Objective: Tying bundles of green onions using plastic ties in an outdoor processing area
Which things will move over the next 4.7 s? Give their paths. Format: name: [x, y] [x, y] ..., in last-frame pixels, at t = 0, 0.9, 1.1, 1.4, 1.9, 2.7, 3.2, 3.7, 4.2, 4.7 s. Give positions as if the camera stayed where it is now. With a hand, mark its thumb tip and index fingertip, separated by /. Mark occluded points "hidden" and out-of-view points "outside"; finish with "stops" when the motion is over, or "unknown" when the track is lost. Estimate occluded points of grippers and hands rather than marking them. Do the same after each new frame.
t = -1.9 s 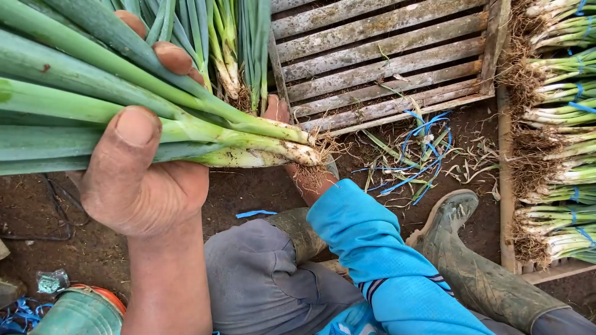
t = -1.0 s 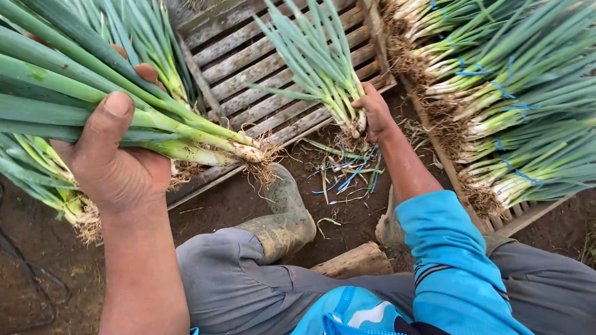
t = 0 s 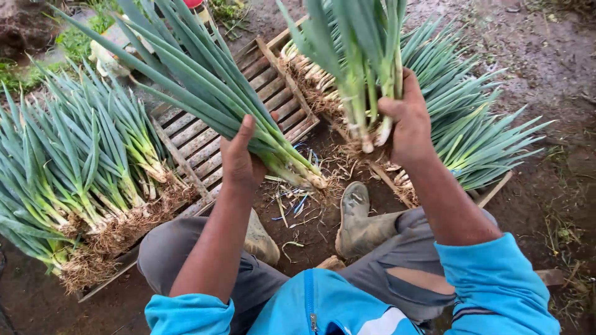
large bunch of green onions: [216, 91] [247, 98] [259, 94] [271, 90] [268, 94] [266, 102] [274, 107] [286, 108] [288, 128] [309, 138]
left hand: [250, 115]/[246, 104] [267, 140]/[258, 112] [284, 142]/[274, 108] [301, 146]/[298, 121] [320, 160]/[307, 129] [291, 154]/[287, 122] [303, 162]/[285, 131] [311, 168]/[297, 132] [310, 181]/[295, 144] [312, 193]/[299, 155]
right hand: [370, 105]/[378, 71] [316, 178]/[328, 120] [287, 189]/[312, 118] [292, 178]/[317, 118] [296, 175]/[307, 132] [311, 160]/[303, 141] [317, 162]/[311, 143] [312, 164]/[309, 136] [338, 157]/[334, 139] [402, 123]/[405, 107]

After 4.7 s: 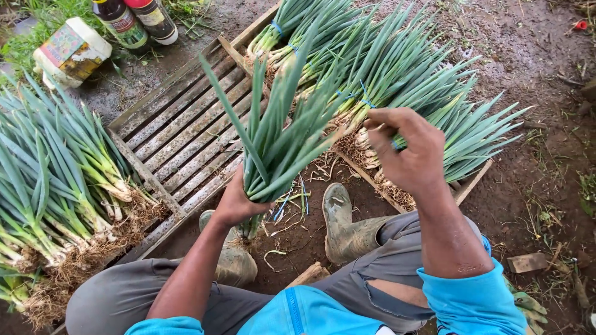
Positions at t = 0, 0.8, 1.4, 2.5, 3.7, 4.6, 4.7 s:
large bunch of green onions: [275, 149] [288, 158] [291, 157] [251, 145] [278, 160] [280, 154] [281, 153]
left hand: [281, 209]/[265, 168] [276, 205]/[262, 158] [273, 206]/[259, 159] [237, 192]/[216, 143] [255, 214]/[256, 176] [257, 212]/[257, 165] [257, 209]/[255, 163]
right hand: [366, 133]/[367, 117] [337, 160]/[340, 149] [340, 155]/[342, 156] [384, 119]/[380, 114] [383, 111]/[377, 106] [337, 154]/[339, 154] [337, 151]/[337, 151]

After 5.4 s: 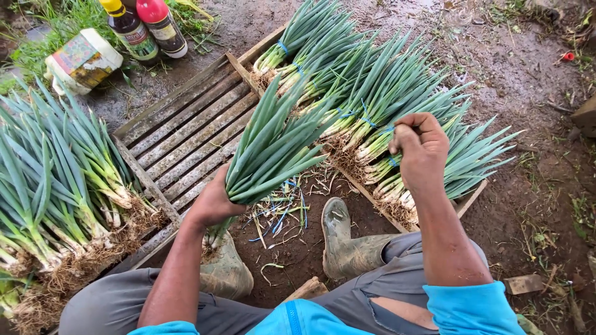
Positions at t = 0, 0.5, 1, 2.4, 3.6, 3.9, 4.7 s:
large bunch of green onions: [268, 156] [275, 156] [274, 156] [276, 170] [279, 165] [286, 164] [291, 175]
left hand: [254, 211]/[244, 166] [262, 210]/[254, 159] [258, 205]/[250, 158] [237, 189]/[234, 156] [251, 201]/[237, 158] [254, 198]/[244, 155] [260, 207]/[258, 161]
right hand: [400, 130]/[399, 125] [341, 161]/[341, 154] [348, 153]/[346, 154] [386, 141]/[382, 137] [407, 121]/[408, 119] [365, 154]/[364, 143] [324, 172]/[321, 174]

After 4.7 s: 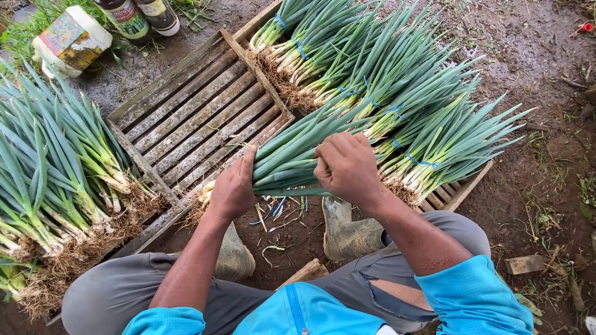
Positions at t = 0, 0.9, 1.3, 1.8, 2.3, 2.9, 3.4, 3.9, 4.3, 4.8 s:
large bunch of green onions: [289, 158] [240, 118] [247, 121] [233, 124] [222, 123] [224, 120] [227, 119] [225, 114] [222, 114] [228, 111]
left hand: [258, 192]/[254, 145] [277, 173]/[273, 144] [285, 175]/[275, 143] [257, 171]/[261, 145] [222, 172]/[269, 121] [241, 167]/[254, 138] [241, 165]/[253, 138] [238, 166]/[249, 138] [236, 151]/[252, 125] [259, 164]/[250, 132]
right hand: [321, 155]/[319, 157] [279, 175]/[292, 128] [278, 172]/[285, 135] [278, 167]/[280, 126] [274, 180]/[270, 147] [276, 172]/[275, 134] [272, 178]/[281, 134] [278, 181]/[280, 142] [280, 174]/[267, 150] [273, 169]/[287, 128]

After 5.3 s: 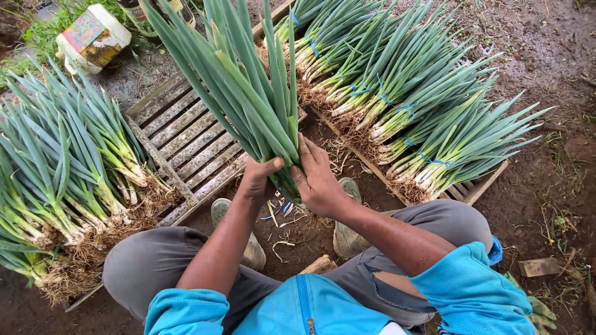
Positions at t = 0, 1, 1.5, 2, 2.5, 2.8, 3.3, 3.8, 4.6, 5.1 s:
large bunch of green onions: [256, 104] [290, 111] [286, 106] [290, 116] [266, 106] [251, 104] [238, 105] [114, 111] [102, 127] [217, 102]
blue plastic tie: hidden hidden hidden hidden hidden hidden hidden [266, 145] [286, 121] [274, 131]
left hand: [285, 156]/[275, 129] [312, 178]/[296, 133] [307, 177]/[293, 134] [308, 169]/[295, 141] [304, 170]/[286, 134] [290, 153]/[279, 130] [286, 156]/[272, 129] [190, 138]/[165, 114] [175, 150]/[148, 130] [263, 157]/[251, 126]
right hand: [290, 167]/[298, 132] [278, 176]/[303, 120] [275, 179]/[294, 128] [274, 184]/[291, 133] [276, 178]/[299, 116] [283, 166]/[288, 125] [275, 170]/[281, 122] [338, 154]/[329, 134] [312, 136]/[313, 135] [317, 113]/[321, 108]

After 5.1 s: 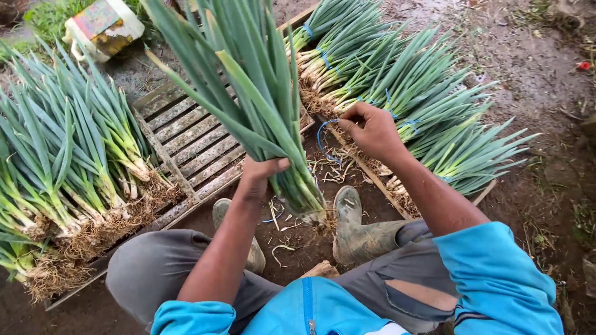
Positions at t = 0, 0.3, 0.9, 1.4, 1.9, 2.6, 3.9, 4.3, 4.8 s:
large bunch of green onions: [251, 102] [292, 109] [283, 99] [277, 100] [287, 99] [301, 105] [247, 175] [236, 168] [245, 160]
blue plastic tie: [321, 133] [338, 139] [378, 154] [361, 160] hidden hidden [309, 187] [286, 175] [283, 174]
left hand: [292, 159]/[279, 129] [325, 164]/[312, 131] [311, 148]/[300, 125] [321, 144]/[305, 124] [316, 156]/[310, 129] [335, 156]/[312, 130] [297, 214]/[243, 204] [275, 212]/[228, 199] [281, 213]/[239, 212]
right hand: [338, 122]/[343, 118] [333, 152]/[334, 147] [342, 152]/[339, 148] [326, 154]/[321, 147] [328, 155]/[323, 150] [334, 162]/[332, 166] [296, 200]/[291, 201] [287, 190]/[285, 191] [293, 183]/[298, 183]

